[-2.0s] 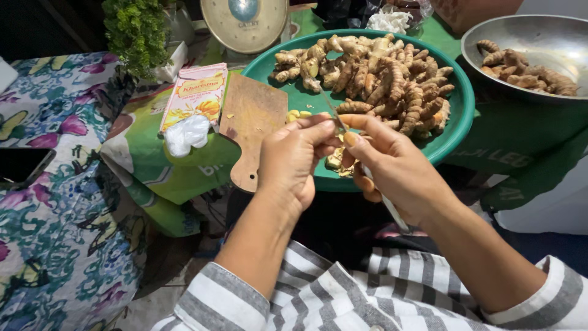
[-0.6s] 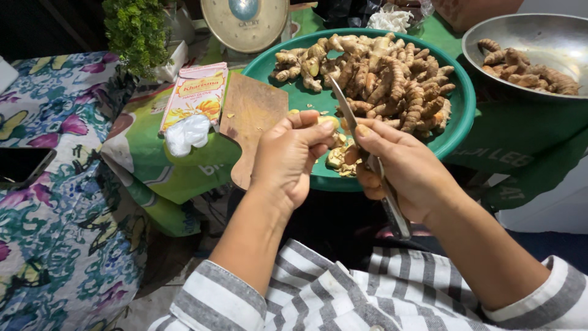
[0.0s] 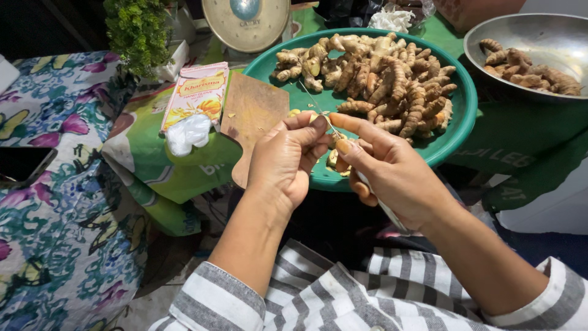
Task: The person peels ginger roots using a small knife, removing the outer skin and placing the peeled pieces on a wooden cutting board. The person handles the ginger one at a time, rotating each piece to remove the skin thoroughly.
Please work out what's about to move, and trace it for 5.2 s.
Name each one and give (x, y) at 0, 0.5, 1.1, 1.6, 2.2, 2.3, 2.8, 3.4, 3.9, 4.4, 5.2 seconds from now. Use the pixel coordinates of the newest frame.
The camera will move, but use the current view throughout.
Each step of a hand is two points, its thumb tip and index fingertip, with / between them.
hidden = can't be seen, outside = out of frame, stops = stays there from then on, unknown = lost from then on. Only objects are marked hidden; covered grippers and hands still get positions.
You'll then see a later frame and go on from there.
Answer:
small paring knife: (355, 161) (354, 164) (362, 162) (366, 159) (357, 161) (357, 162) (363, 159) (373, 159) (353, 165) stops
small yellow ginger piece: (321, 123) (321, 128) (328, 133) (319, 127) (329, 132) (329, 133) (334, 134) (329, 128) (321, 127) (326, 131) (328, 134)
left hand: (319, 122)/(311, 117) (320, 127)/(316, 119) (326, 131)/(324, 125) (317, 127)/(314, 119) (327, 132)/(328, 124) (329, 131)/(330, 124) (330, 133)/(332, 125) (319, 125)/(324, 123) (317, 129)/(316, 121) (323, 129)/(324, 125) (320, 129)/(319, 125)
right hand: (345, 147)/(330, 122) (344, 148)/(331, 129) (356, 131)/(345, 137) (360, 137)/(342, 128) (344, 149)/(333, 132) (345, 145)/(334, 132) (357, 130)/(341, 129) (372, 127)/(359, 132) (342, 149)/(328, 126) (342, 141)/(329, 131) (346, 146)/(327, 130)

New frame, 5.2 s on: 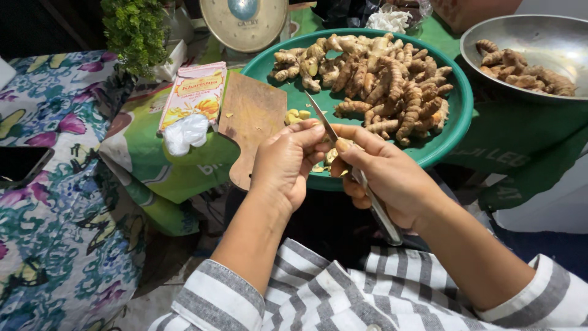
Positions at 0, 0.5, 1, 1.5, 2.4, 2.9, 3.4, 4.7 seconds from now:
left hand: (318, 129)/(316, 125) (322, 127)/(325, 124) (327, 133)/(328, 122) (320, 129)/(318, 118) (322, 127)/(315, 123) (322, 127)/(316, 124) (326, 130)/(320, 125) (327, 129)/(329, 123)
right hand: (343, 145)/(325, 130) (344, 149)/(328, 130) (361, 129)/(346, 129) (341, 144)/(329, 130) (340, 144)/(329, 127) (338, 142)/(325, 127) (338, 138)/(326, 131) (346, 139)/(332, 130)

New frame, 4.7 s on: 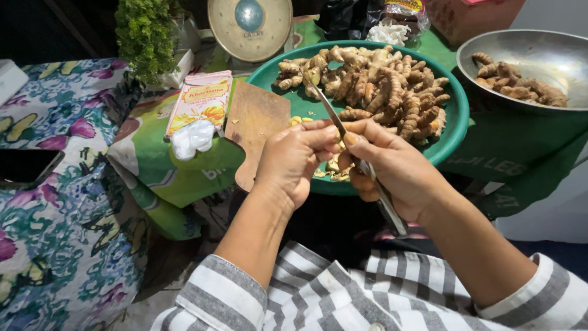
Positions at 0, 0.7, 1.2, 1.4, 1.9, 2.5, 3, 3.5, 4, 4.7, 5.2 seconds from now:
small paring knife: (360, 160) (362, 161) (371, 160) (372, 160) (360, 162) (352, 148) (368, 155) (356, 160) (355, 161) (359, 158) (365, 156)
small yellow ginger piece: (335, 134) (329, 132) (331, 125) (332, 124) (326, 122) (330, 128) (337, 127) (325, 124) (328, 128) (335, 132) (332, 124)
left hand: (330, 130)/(332, 124) (322, 126)/(320, 118) (328, 126)/(328, 115) (327, 124)/(325, 116) (320, 123)/(316, 117) (326, 127)/(321, 121) (332, 125)/(329, 118) (324, 126)/(320, 116) (327, 128)/(326, 118) (329, 129)/(332, 120) (332, 131)/(330, 118)
right hand: (349, 139)/(335, 130) (354, 142)/(334, 130) (368, 127)/(348, 129) (366, 132)/(356, 140) (349, 146)/(338, 115) (343, 139)/(334, 127) (364, 127)/(352, 127) (350, 143)/(332, 123) (347, 142)/(335, 132) (350, 140)/(341, 131) (360, 133)/(341, 121)

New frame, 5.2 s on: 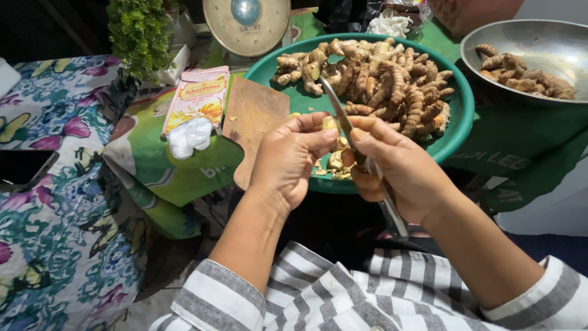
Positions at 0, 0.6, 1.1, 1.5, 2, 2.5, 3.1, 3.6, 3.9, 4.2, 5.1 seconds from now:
small paring knife: (363, 157) (348, 152) (353, 158) (369, 163) (355, 159) (359, 159) (370, 159) (355, 158) (352, 160) (351, 160) (350, 151)
left hand: (330, 132)/(327, 119) (331, 142)/(328, 126) (333, 143)/(330, 128) (331, 132)/(330, 122) (321, 125)/(316, 119) (329, 131)/(324, 123) (328, 131)/(324, 112) (320, 126)/(318, 113) (315, 128)/(314, 113) (318, 128)/(316, 117) (326, 130)/(323, 122)
right hand: (358, 134)/(338, 122) (340, 148)/(328, 127) (344, 146)/(330, 132) (363, 129)/(351, 133) (347, 144)/(332, 122) (352, 139)/(343, 132) (363, 131)/(351, 141) (350, 147)/(337, 118) (346, 148)/(331, 114) (344, 145)/(328, 126) (343, 143)/(336, 129)

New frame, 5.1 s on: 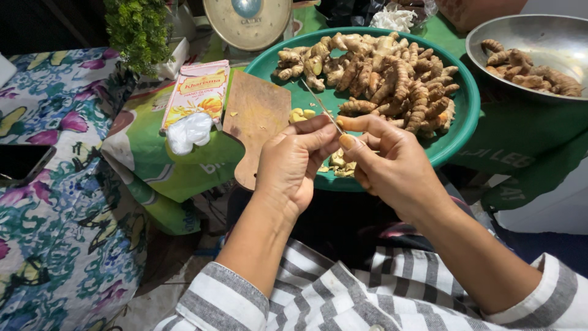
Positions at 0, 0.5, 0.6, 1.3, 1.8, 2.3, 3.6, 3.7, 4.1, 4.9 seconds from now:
small paring knife: (352, 149) (365, 155) (365, 155) (357, 148) (388, 154) (391, 152) (395, 152) (396, 154) (393, 115) (364, 137)
small yellow ginger piece: (331, 128) (330, 127) (329, 125) (330, 127) (298, 136) (295, 123) hidden hidden hidden hidden
ginger chunk with cut face: hidden hidden hidden hidden (338, 141) (338, 141) (336, 132) (337, 125) (327, 99) (320, 94)
left hand: (328, 128)/(324, 120) (323, 129)/(328, 117) (321, 129)/(326, 116) (326, 128)/(325, 115) (311, 143)/(311, 131) (306, 140)/(299, 123) (335, 137)/(335, 129) (340, 124)/(337, 120) (325, 94)/(328, 89) (311, 82)/(319, 72)
right hand: (345, 141)/(338, 127) (365, 126)/(347, 129) (365, 129)/(340, 122) (345, 144)/(334, 124) (384, 121)/(370, 138) (373, 136)/(375, 149) (372, 136)/(375, 133) (383, 138)/(375, 126) (381, 90)/(381, 91) (356, 117)/(341, 81)

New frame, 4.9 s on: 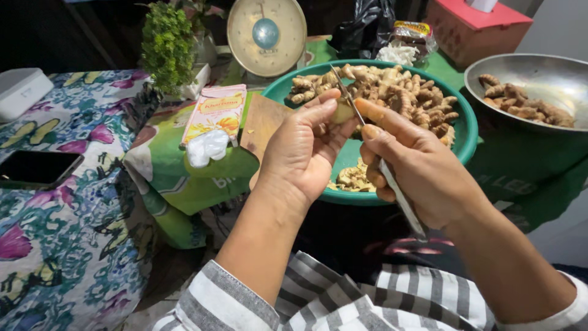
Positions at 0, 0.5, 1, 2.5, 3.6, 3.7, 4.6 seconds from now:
small paring knife: (377, 154) (380, 161) (379, 154) (375, 119) (390, 138) (390, 142) (366, 146)
ginger chunk with cut face: (340, 111) (348, 105) (350, 110) (342, 80) (330, 81) (330, 80) (331, 93)
left hand: (328, 102)/(335, 94) (337, 106)/(335, 94) (343, 106)/(337, 98) (343, 84)/(337, 80) (317, 89)/(318, 89) (318, 87)/(323, 89) (329, 111)/(333, 108)
right hand: (370, 134)/(356, 102) (369, 138)/(359, 105) (370, 138)/(358, 113) (369, 99)/(358, 90) (379, 112)/(373, 137) (380, 111)/(372, 142) (367, 135)/(353, 118)

